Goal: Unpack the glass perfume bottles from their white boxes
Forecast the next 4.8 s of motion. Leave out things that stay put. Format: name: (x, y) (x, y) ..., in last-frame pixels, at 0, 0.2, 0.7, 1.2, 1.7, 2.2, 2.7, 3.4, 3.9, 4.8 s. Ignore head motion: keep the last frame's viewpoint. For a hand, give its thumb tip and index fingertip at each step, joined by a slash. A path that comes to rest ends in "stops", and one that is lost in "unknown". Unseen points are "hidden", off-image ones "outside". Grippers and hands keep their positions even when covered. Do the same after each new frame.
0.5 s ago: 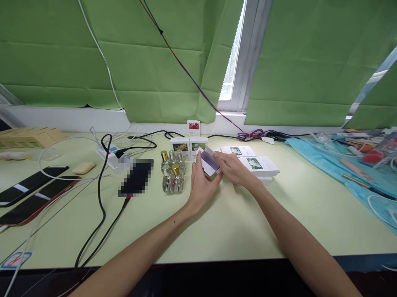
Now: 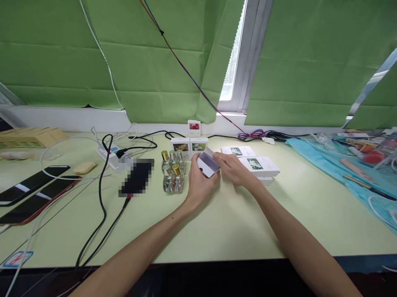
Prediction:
white perfume box with flower picture: (208, 164) (208, 164) (209, 165) (211, 164) (213, 162) (215, 162) (213, 164) stops
left hand: (221, 170)/(205, 154) (220, 170)/(204, 155) (220, 172)/(204, 155) (222, 171)/(206, 154) (221, 170)/(206, 154) (206, 161)/(202, 159) (207, 164)/(206, 156) (210, 167)/(213, 163) (213, 161)/(214, 168) (219, 165)/(211, 153)
right hand: (213, 154)/(218, 168) (211, 156)/(213, 167) (216, 167)/(207, 161) (219, 162)/(211, 162) (222, 161)/(216, 165) (218, 158)/(214, 157) (218, 160)/(211, 159) (222, 164)/(211, 156) (224, 163)/(214, 152) (225, 160)/(218, 148)

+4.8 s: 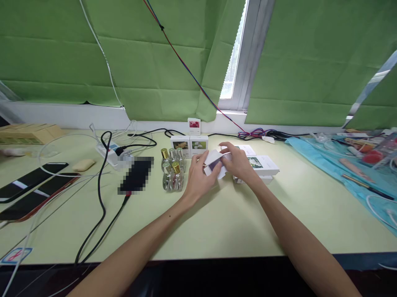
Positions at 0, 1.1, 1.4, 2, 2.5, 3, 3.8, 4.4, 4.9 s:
white perfume box with flower picture: (215, 164) (216, 166) (216, 168) (215, 169) (215, 169) (215, 170) (220, 179) stops
left hand: (218, 163)/(211, 151) (217, 174)/(218, 156) (217, 175)/(218, 164) (221, 176)/(218, 162) (221, 177)/(218, 156) (220, 179)/(223, 159) (217, 183)/(230, 169) (217, 184)/(230, 168) (217, 184)/(225, 174)
right hand: (225, 158)/(218, 146) (226, 158)/(218, 150) (225, 159)/(215, 156) (224, 160)/(216, 160) (224, 161)/(214, 156) (222, 161)/(213, 156) (189, 151)/(178, 148) (180, 153)/(178, 151) (187, 153)/(184, 153)

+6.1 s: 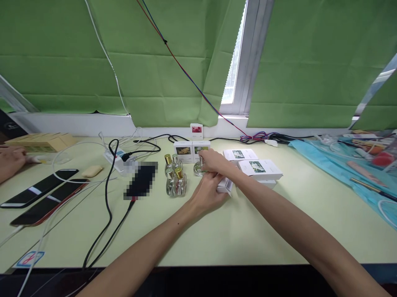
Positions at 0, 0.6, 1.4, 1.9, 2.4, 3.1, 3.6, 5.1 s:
white perfume box with flower picture: (224, 185) (225, 187) (222, 186) (218, 175) (212, 169) stops
round glass perfume bottle with silver cap: (199, 167) (200, 167) (205, 157) (222, 150) (223, 155) (224, 157) (224, 158) (225, 160)
left hand: (223, 189)/(230, 179) (223, 191)/(228, 184) (220, 190)/(226, 179) (217, 183)/(221, 167) (215, 176)/(214, 159) (217, 177)/(213, 158) (217, 178)/(212, 159) (222, 179)/(212, 157)
right hand: (204, 168)/(202, 163) (203, 167)/(202, 161) (207, 153)/(209, 139) (228, 146)/(232, 133) (229, 150)/(234, 141) (230, 150)/(237, 142) (231, 149)/(238, 143) (231, 150)/(239, 146)

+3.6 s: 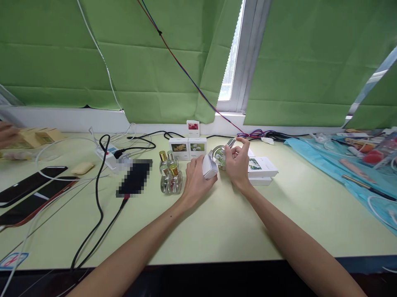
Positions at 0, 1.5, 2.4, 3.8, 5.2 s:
left hand: (213, 175)/(208, 157) (218, 176)/(208, 154) (220, 180)/(213, 156) (225, 179)/(210, 147) (220, 181)/(210, 159)
right hand: (227, 146)/(234, 140) (227, 147)/(235, 143) (228, 148)/(235, 144) (227, 148)/(234, 144) (221, 152)/(227, 147)

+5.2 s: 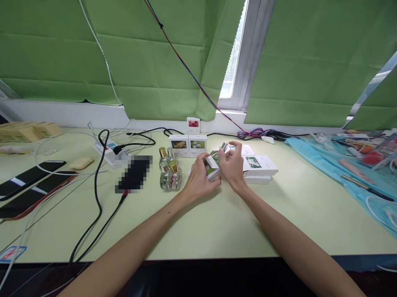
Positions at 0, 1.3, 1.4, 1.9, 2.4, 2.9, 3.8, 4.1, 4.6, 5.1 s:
right hand: (221, 149)/(227, 145) (220, 151)/(226, 147) (219, 151)/(226, 147) (218, 152)/(225, 148) (218, 152)/(225, 148) (220, 151)/(227, 147) (219, 151)/(226, 147) (219, 152)/(225, 148) (219, 153)/(224, 146) (218, 153)/(219, 146)

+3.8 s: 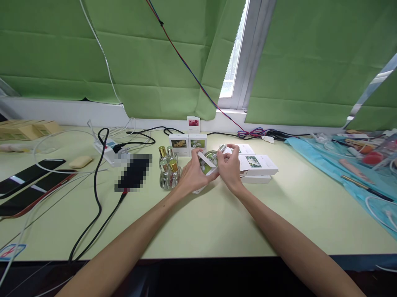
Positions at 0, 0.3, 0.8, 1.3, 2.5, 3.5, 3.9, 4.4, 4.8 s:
right hand: (219, 151)/(226, 147) (219, 151)/(225, 147) (219, 152)/(224, 145) (218, 152)/(219, 145) (215, 153)/(220, 150) (214, 154)/(220, 153) (220, 150)/(221, 156) stops

